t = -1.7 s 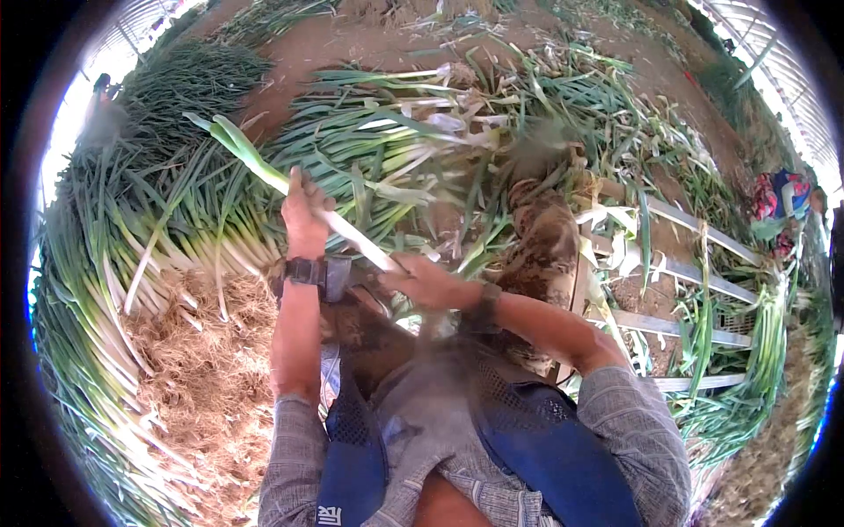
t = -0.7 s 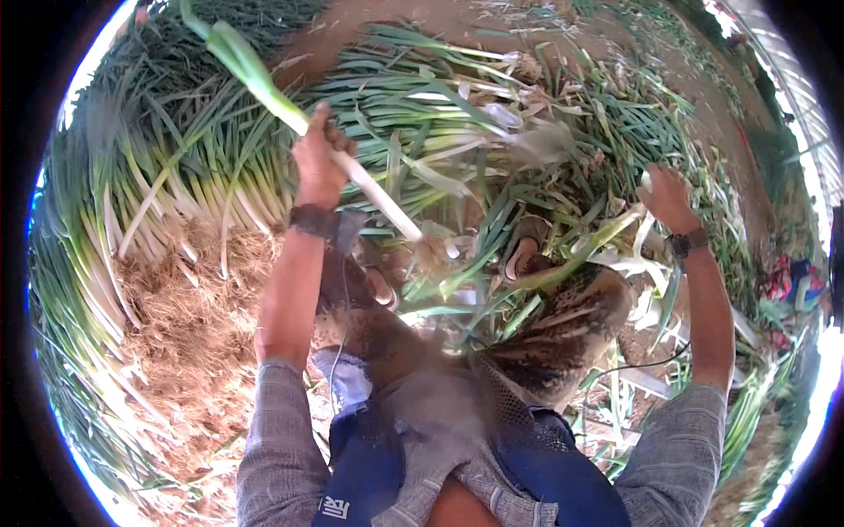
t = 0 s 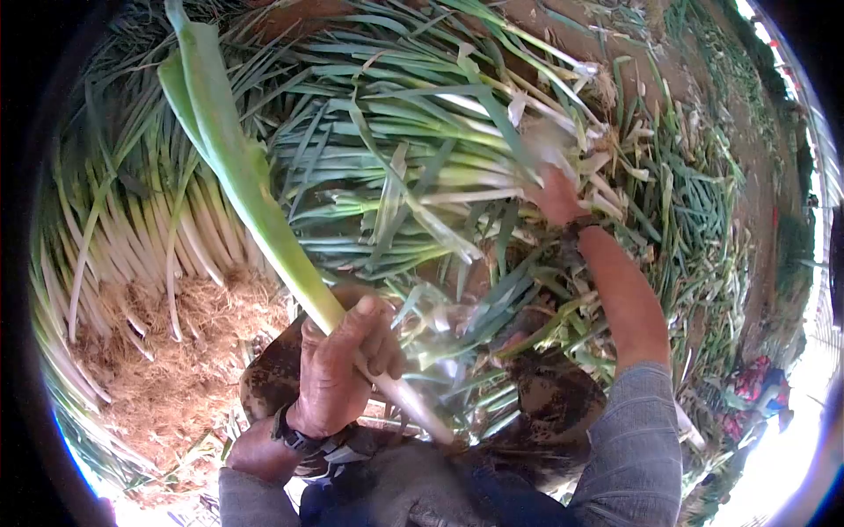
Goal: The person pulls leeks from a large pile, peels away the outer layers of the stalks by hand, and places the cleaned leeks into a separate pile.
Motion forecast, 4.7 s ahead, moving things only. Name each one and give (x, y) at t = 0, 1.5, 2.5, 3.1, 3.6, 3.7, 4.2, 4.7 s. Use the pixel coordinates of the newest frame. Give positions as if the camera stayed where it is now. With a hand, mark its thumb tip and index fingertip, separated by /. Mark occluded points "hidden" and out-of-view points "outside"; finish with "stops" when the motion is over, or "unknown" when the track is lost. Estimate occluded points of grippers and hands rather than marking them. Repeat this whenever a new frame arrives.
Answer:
bunch of leeks: (310, 290) (376, 259) (430, 376) (447, 385) (440, 373) (447, 368) (423, 269) (412, 366)
leek: hidden (482, 228) (746, 280) hidden hidden hidden hidden hidden
left hand: (364, 294)/(373, 310) (423, 258)/(425, 263) (468, 397)/(482, 385) (492, 396)/(485, 404) (474, 319)/(450, 279) (473, 323)/(453, 288) (401, 233)/(398, 218) (398, 311)/(407, 276)
right hand: (535, 184)/(535, 167) (499, 257)/(495, 249) (784, 331)/(790, 307) unknown

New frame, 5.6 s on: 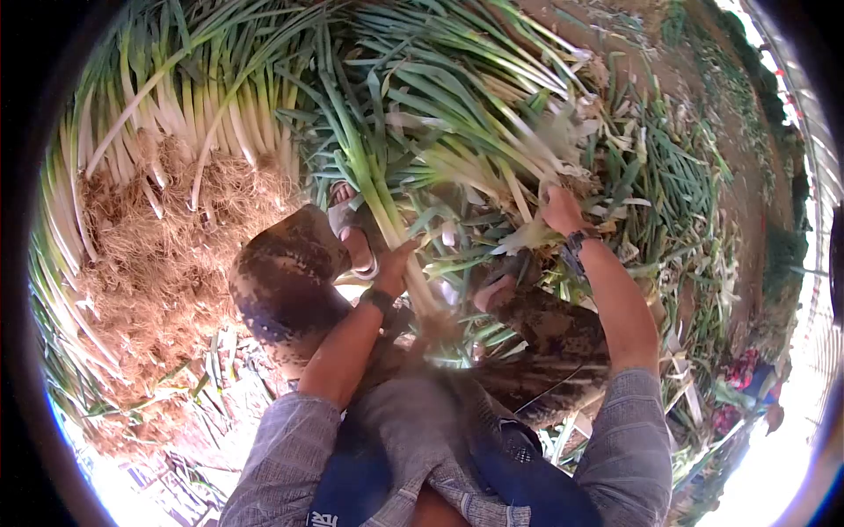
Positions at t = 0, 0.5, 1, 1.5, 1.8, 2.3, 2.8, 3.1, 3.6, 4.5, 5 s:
bunch of leeks: (388, 221) (394, 201) (413, 236) (413, 228) (400, 225) (397, 202) (391, 206) (392, 233) (428, 247) (424, 240) (421, 230)
peeled leek leaf: hidden hidden hidden hidden (609, 298) (604, 226) stops
left hand: (416, 238)/(418, 242) (419, 222)/(425, 227) (435, 227)/(444, 229) (433, 216)/(432, 208) (415, 196)/(417, 203) (414, 203)/(420, 209) (407, 199)/(415, 198) (411, 219)/(422, 223) (442, 230)/(455, 226) (442, 214)/(446, 206) (435, 226)/(441, 218)
right hand: (545, 202)/(547, 191) (500, 182)/(507, 172) (446, 264)/(444, 250) (472, 378)/(474, 379) (690, 287)/(698, 274) (515, 210)/(526, 202) (509, 238)/(513, 225) (533, 235)/(531, 213) (466, 311)/(469, 290) (462, 322)/(468, 304) (488, 327)/(493, 316)

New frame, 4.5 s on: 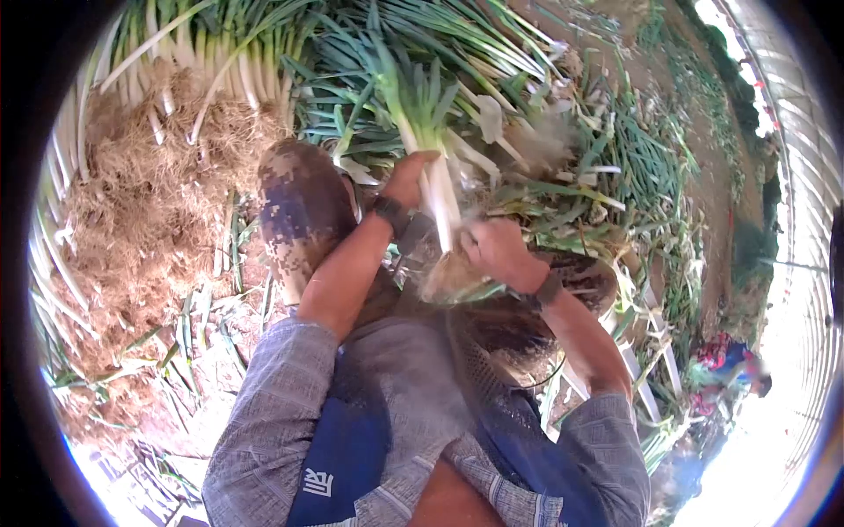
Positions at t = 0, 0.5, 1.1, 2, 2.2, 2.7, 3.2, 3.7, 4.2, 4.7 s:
bunch of leeks: (427, 155) (423, 150) (460, 188) (510, 278) (519, 280) hidden hidden hidden hidden hidden
left hand: (434, 156)/(437, 152) (430, 161)/(434, 157) (381, 229)/(384, 212) (454, 291)/(436, 236) (445, 342)/(419, 255) unknown
right hand: (460, 234)/(464, 221) (480, 252)/(484, 243) (389, 151)/(362, 154) (481, 192)/(450, 183) (499, 206)/(485, 183) unknown

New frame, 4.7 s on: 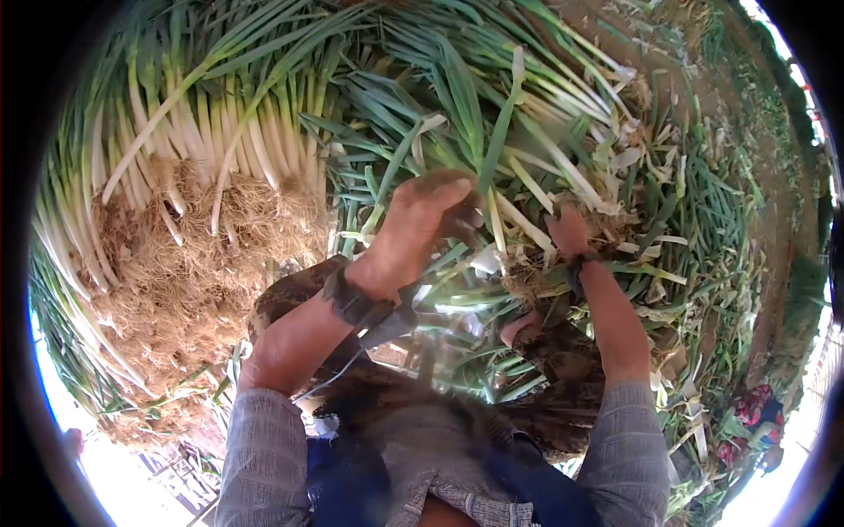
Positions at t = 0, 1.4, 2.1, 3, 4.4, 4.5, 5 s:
bunch of leeks: (485, 191) (398, 137) (441, 159) (449, 196) (441, 161) (440, 166) (438, 194)
leek: (554, 155) (554, 155) (547, 143) (531, 173) hidden hidden hidden
left hand: (461, 177)/(471, 178) (385, 80)/(389, 94) (464, 144)/(479, 172) (489, 190)/(473, 214) (455, 150)/(451, 127) (452, 154)/(447, 140) (458, 141)/(461, 142)
right hand: (547, 208)/(556, 200) (487, 469)/(486, 455) (583, 183)/(589, 171) (520, 247)/(517, 223) (482, 463)/(484, 452) (545, 441)/(553, 424) (525, 337)/(529, 322)

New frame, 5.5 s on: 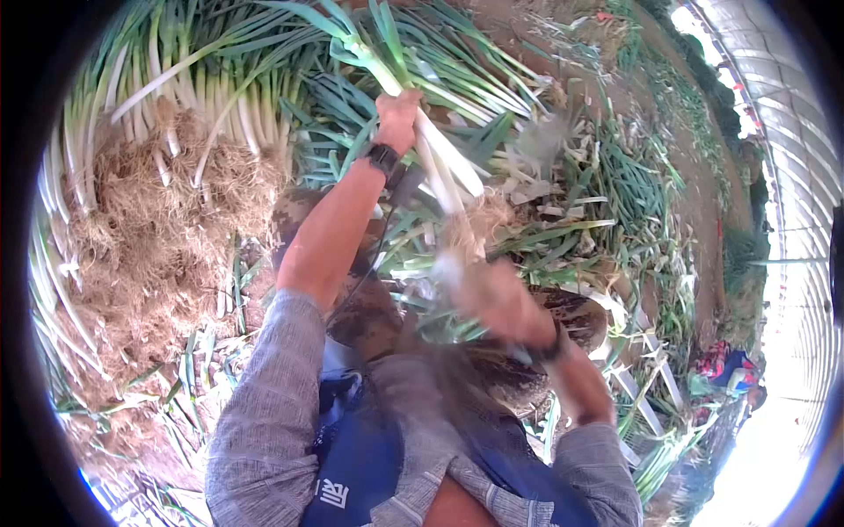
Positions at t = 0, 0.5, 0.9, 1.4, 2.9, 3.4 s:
bunch of leeks: (411, 116) (425, 135) (386, 204) (386, 196) (362, 200) (371, 211)
left hand: (416, 94)/(414, 93) (428, 119)/(436, 118) (394, 202)/(397, 204) (397, 189)/(392, 194) (366, 181)/(369, 188) (382, 206)/(383, 215)
right hand: (473, 262)/(470, 264) (489, 210)/(470, 200) (450, 278)/(440, 275) (549, 214)/(551, 210) (524, 269)/(520, 275) (447, 196)/(449, 195)

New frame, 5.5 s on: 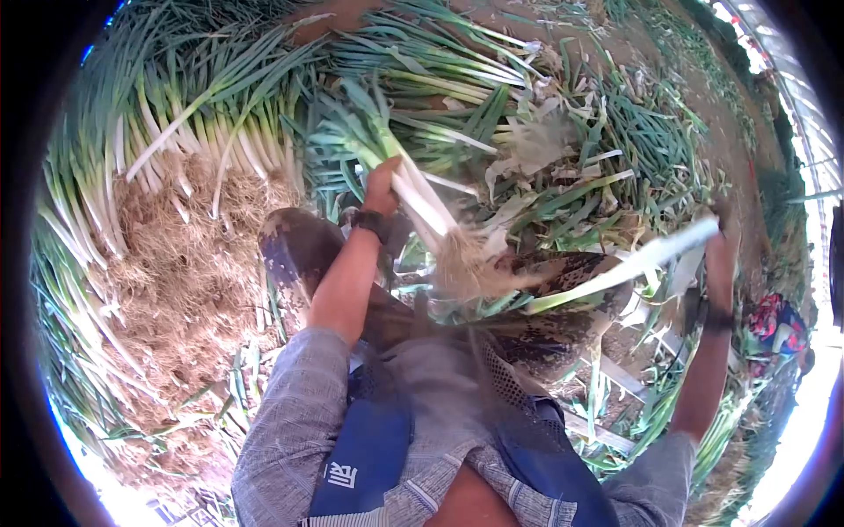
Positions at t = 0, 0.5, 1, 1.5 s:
bunch of leeks: (398, 178) (456, 220) (457, 174) hidden
left hand: (397, 160)/(400, 155) (455, 241)/(458, 234) (435, 324)/(411, 248) unknown
right hand: (704, 222)/(710, 205) (488, 175)/(465, 169) (509, 116)/(450, 81) (221, 208)/(206, 169)

